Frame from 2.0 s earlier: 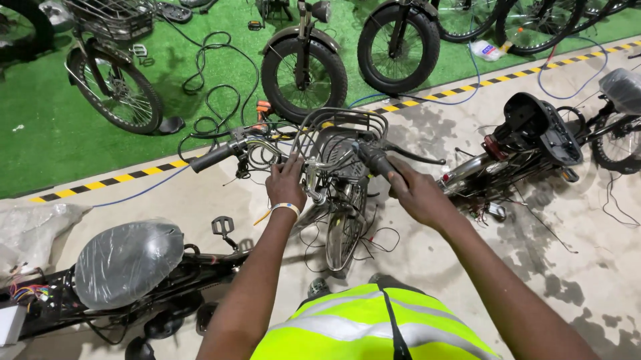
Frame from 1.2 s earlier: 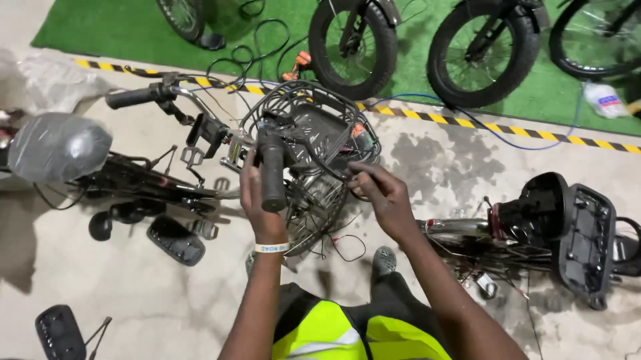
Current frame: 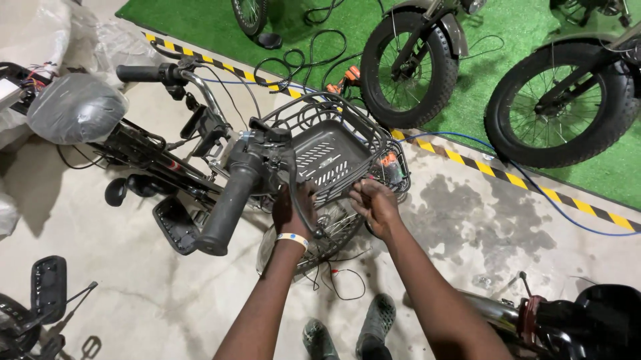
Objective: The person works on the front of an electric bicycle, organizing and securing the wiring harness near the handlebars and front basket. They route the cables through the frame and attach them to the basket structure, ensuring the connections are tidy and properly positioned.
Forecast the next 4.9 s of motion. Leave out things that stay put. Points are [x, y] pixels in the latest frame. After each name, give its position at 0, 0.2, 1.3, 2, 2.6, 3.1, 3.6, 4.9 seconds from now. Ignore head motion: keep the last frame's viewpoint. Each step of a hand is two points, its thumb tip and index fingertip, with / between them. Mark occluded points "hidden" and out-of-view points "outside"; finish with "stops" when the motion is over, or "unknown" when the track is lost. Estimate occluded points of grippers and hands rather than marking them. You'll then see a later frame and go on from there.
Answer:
black spiral cable wrap: hidden hidden [371, 226] [346, 249] [367, 273] [323, 321] [302, 294] [332, 201]
left hand: [314, 199]/[312, 193] [313, 204]/[315, 194] [361, 247]/[358, 244] [353, 252]/[356, 253] [375, 293]/[373, 292] [314, 293]/[313, 281] [301, 265]/[296, 255] [269, 176]/[232, 130]
right hand: [362, 184]/[362, 180] [367, 188]/[370, 188] [369, 237]/[378, 232] [369, 268]/[367, 267] [369, 272]/[361, 258] [306, 277]/[307, 256] [295, 237]/[288, 226] [309, 126]/[305, 137]

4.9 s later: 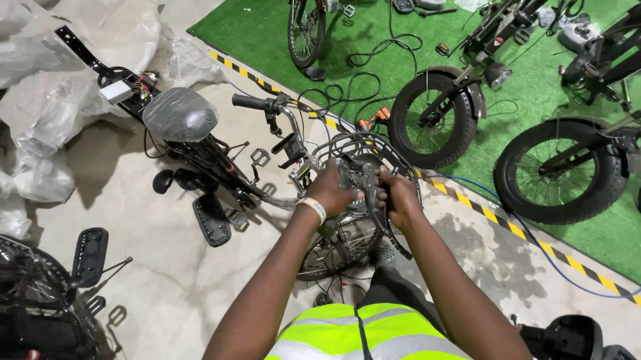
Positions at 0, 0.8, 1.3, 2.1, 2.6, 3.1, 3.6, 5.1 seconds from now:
black spiral cable wrap: [389, 222] [370, 239] [324, 255] [349, 239] [381, 204] [362, 201] [378, 176] [380, 197]
e-bike handlebar with front basket: [319, 168] [304, 208] [268, 233] [303, 208] [322, 162] stops
black wiring harness bundle: [353, 175] [325, 197] [285, 218] [319, 205] [352, 169] [348, 165] [363, 159] [359, 167]
left hand: [362, 198]/[337, 164] [311, 195]/[304, 208] [287, 241]/[276, 245] [316, 224]/[307, 214] [349, 178]/[337, 173] [349, 169]/[336, 159] [364, 163]/[360, 159] [351, 169]/[357, 166]
right hand: [381, 168]/[376, 175] [327, 213]/[327, 211] [293, 224]/[297, 222] [331, 205]/[329, 211] [358, 174]/[357, 176] [347, 170]/[348, 178] [372, 141]/[363, 159] [366, 178]/[361, 175]

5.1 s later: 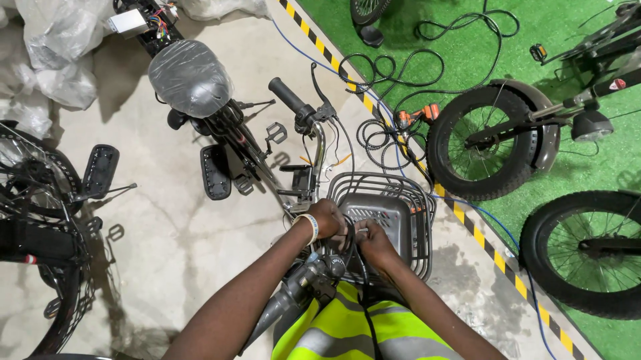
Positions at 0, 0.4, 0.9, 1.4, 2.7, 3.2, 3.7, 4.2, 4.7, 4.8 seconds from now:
black spiral cable wrap: [362, 265] [349, 261] [355, 258] [373, 254] [384, 193] [397, 233] [360, 249] [375, 252] [347, 242] [347, 242]
left hand: [339, 227]/[348, 225] [340, 229]/[345, 223] [343, 229]/[345, 224] [343, 221]/[340, 216] [349, 209]/[349, 202] [366, 197]/[371, 189] [363, 200]/[368, 192] [335, 224]/[332, 222] [341, 229]/[334, 227] [340, 226]/[335, 226]
right hand: [355, 237]/[351, 229] [350, 241]/[349, 226] [360, 237]/[358, 222] [381, 228]/[374, 214] [417, 182]/[415, 179] [384, 196]/[385, 194] [371, 211]/[371, 213] [371, 222]/[371, 219] [354, 242]/[345, 236] [353, 242]/[343, 235]

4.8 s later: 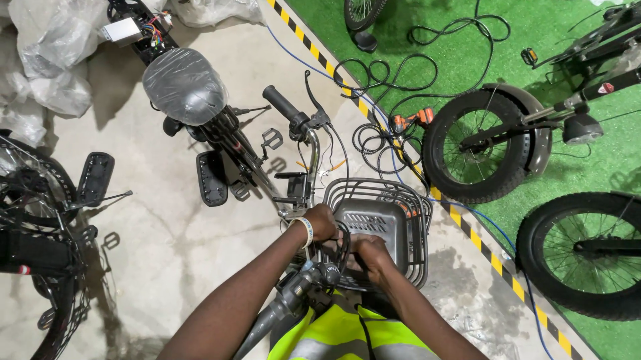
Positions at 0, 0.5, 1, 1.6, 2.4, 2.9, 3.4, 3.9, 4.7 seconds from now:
left hand: [337, 232]/[332, 232] [336, 233]/[332, 234] [335, 229]/[332, 234] [336, 229]/[329, 235] [336, 227]/[330, 233] [338, 230]/[331, 236] [326, 223]/[326, 232] [335, 222]/[333, 229] [337, 231]/[334, 228]
right hand: [350, 247]/[340, 241] [347, 248]/[347, 231] [344, 249]/[343, 230] [343, 239]/[343, 233] [346, 240]/[348, 236] [347, 239]/[346, 243] [347, 226]/[347, 226] stops

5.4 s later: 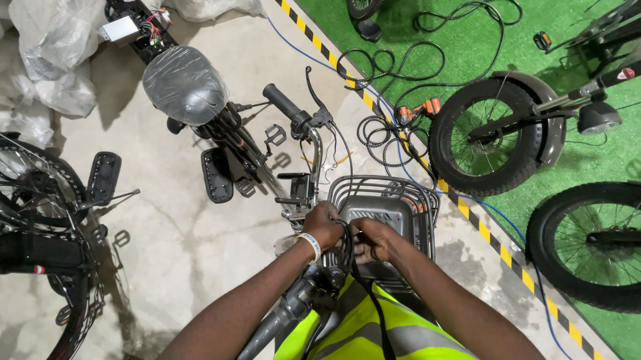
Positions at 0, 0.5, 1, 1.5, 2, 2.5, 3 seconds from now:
black spiral cable wrap: [352, 262] [349, 256] [354, 261] [357, 250] [354, 263] stops
left hand: [335, 225]/[334, 218] [333, 224]/[331, 218] [333, 225]/[334, 221] [334, 223]/[334, 211] [331, 223]/[336, 222] [332, 223]/[335, 229] [336, 227]/[341, 230]
right hand: [345, 229]/[346, 234] [349, 238]/[348, 235] [351, 236]/[350, 237] [347, 222]/[347, 222] [353, 240]/[352, 243] stops

